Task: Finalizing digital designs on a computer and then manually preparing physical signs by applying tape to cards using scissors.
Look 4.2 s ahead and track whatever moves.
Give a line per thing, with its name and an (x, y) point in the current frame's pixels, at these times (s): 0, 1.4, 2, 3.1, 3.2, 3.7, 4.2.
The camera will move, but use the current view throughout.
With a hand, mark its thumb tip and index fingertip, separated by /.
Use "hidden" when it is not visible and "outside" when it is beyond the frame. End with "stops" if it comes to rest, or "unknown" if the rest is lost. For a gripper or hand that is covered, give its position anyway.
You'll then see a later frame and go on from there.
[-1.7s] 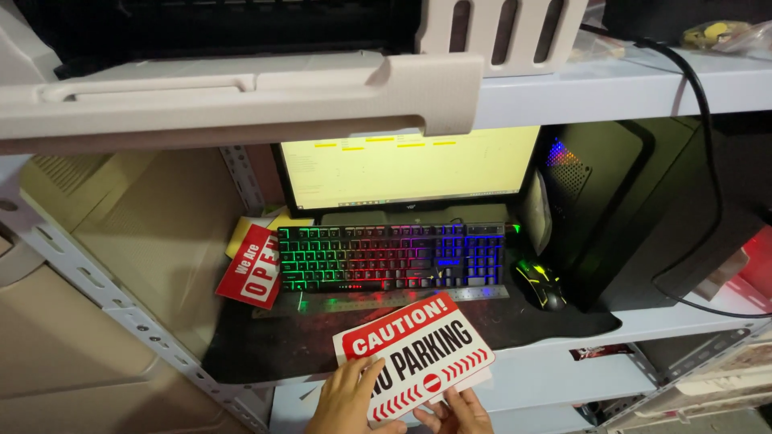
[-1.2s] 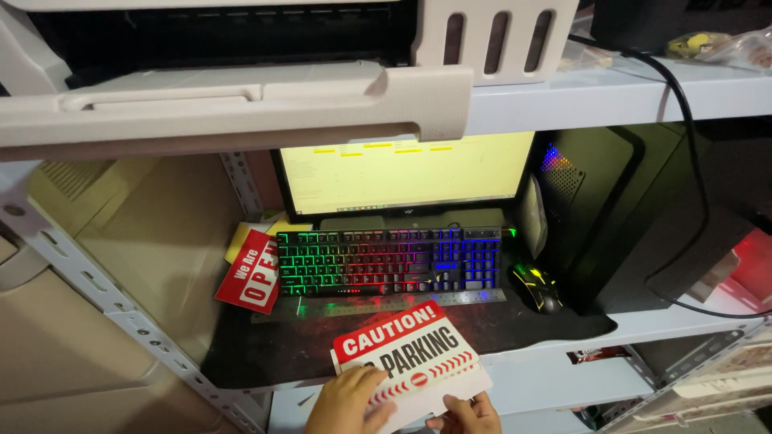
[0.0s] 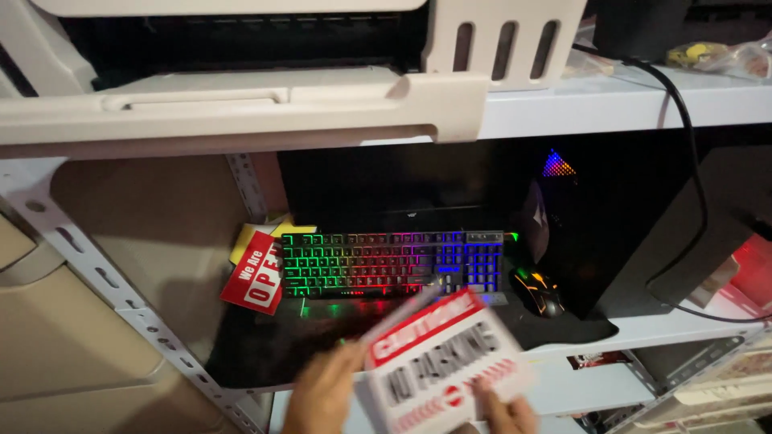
red and white CAUTION NO PARKING sign: (442, 369) (402, 352) (459, 407) (433, 409) (432, 408) (461, 416) (454, 403)
brown cardboard with white backing sheet: (396, 318) (411, 359) stops
left hand: (355, 377)/(363, 350) (373, 403)/(371, 406) (357, 420)/(369, 402) (344, 381)/(352, 361) (364, 404)/(371, 374) (419, 428)/(431, 411) (431, 429)/(442, 415)
right hand: (484, 394)/(484, 401) (435, 408)/(455, 373) (509, 415)/(506, 386) (488, 413)/(483, 392) (488, 411)/(486, 390) outside outside

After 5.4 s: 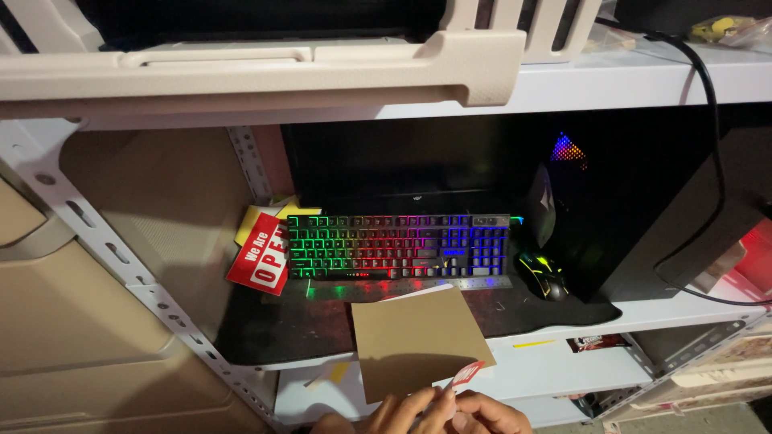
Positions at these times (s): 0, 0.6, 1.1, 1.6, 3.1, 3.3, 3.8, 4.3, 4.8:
red and white CAUTION NO PARKING sign: (462, 381) (465, 385) (458, 386) (457, 391) (451, 393) (452, 395) (432, 416) (424, 412) (414, 386)
left hand: (442, 409)/(452, 393) (440, 405)/(450, 393) (438, 409)/(453, 396) (444, 421)/(440, 418) (445, 423)/(443, 420) (442, 430)/(444, 421) (395, 395)/(398, 390) (374, 358)/(376, 358) (347, 360)/(335, 315)
right hand: (457, 418)/(447, 418) (458, 415)/(446, 417) (452, 413)/(443, 415) (452, 419)/(447, 423) (447, 426)/(444, 428) (449, 427)/(443, 429) (451, 407)/(449, 379) (473, 398)/(463, 393) (507, 379)/(508, 379)

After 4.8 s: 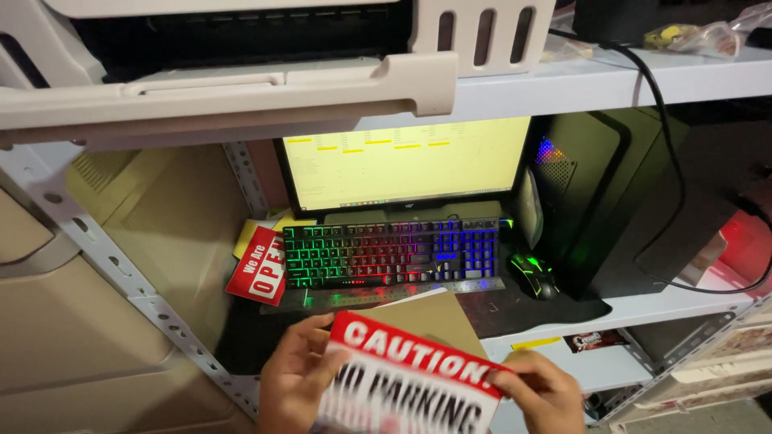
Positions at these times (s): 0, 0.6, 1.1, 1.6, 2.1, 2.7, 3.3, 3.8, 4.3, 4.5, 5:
red and white CAUTION NO PARKING sign: (408, 386) (416, 352) (423, 368) (414, 382) (421, 387) (403, 412) (402, 393) (405, 410) (403, 402) stops
left hand: (343, 363)/(330, 320) (349, 408)/(350, 409) (355, 386)/(334, 388) (338, 385)/(336, 353) (353, 387)/(345, 347) (385, 367)/(389, 353) (422, 397)/(428, 383) outside/(460, 432) outside/(461, 424) stops
right hand: (498, 376)/(499, 376) (504, 389)/(503, 389) (507, 391)/(504, 382) (514, 363)/(496, 356) (489, 378)/(483, 376) (456, 396)/(444, 401) (463, 409)/(459, 416) (470, 433)/(468, 429) (463, 433)/(458, 429) (462, 431)/(456, 427) (463, 423)/(454, 422)

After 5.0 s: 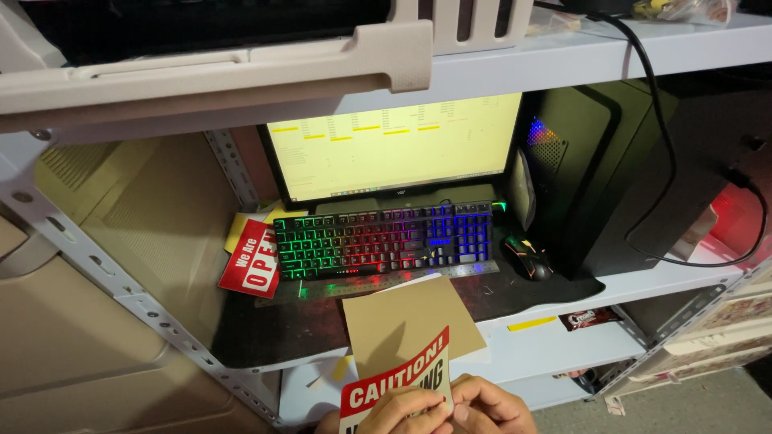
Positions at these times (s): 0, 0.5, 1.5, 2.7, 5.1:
red and white CAUTION NO PARKING sign: (398, 389) (398, 388) (395, 387) (369, 359) (441, 343)
red We Are OPEN sign: (250, 259) (250, 259) (250, 259) (250, 259) (217, 286)
left hand: (451, 421)/(452, 412) (454, 423)/(453, 410) (452, 421)/(451, 412) (309, 319)/(301, 306) (231, 312)/(207, 308)
right hand: (458, 408)/(449, 408) (458, 411)/(451, 411) (459, 412)/(448, 409) (427, 368)/(424, 373) (493, 369)/(494, 363)

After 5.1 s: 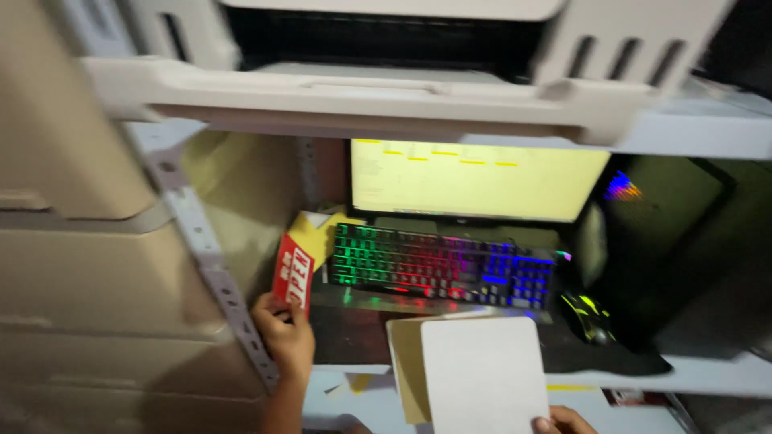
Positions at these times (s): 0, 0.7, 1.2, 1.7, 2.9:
red and white CAUTION NO PARKING sign: (485, 380) outside (481, 431) (486, 395) (462, 415)
red We Are OPEN sign: (292, 277) (326, 299) stops
left hand: (295, 304)/(276, 296) (431, 433)/(432, 391) (423, 408)/(426, 404) outside (396, 379)/(396, 376)
right hand: (540, 420)/(540, 415) outside (557, 433)/outside (608, 400)/(577, 360) (539, 404)/(536, 412)

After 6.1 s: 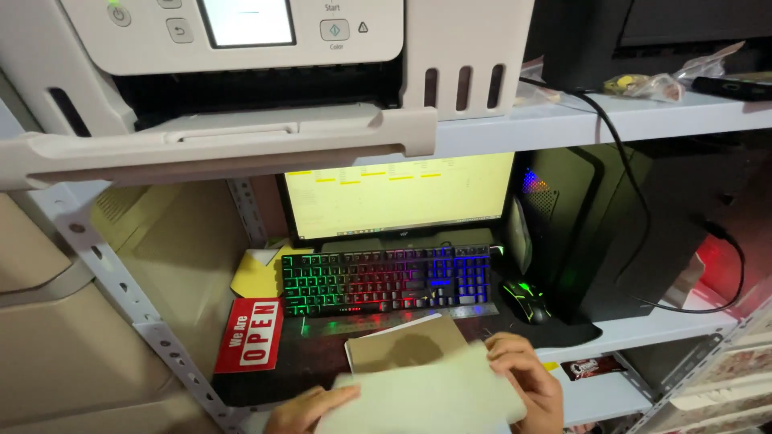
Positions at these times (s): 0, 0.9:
red and white CAUTION NO PARKING sign: (422, 398) (415, 364)
left hand: (335, 416)/(352, 388) (346, 377)/(363, 351)
right hand: (494, 370)/(493, 368) (484, 346)/(463, 341)

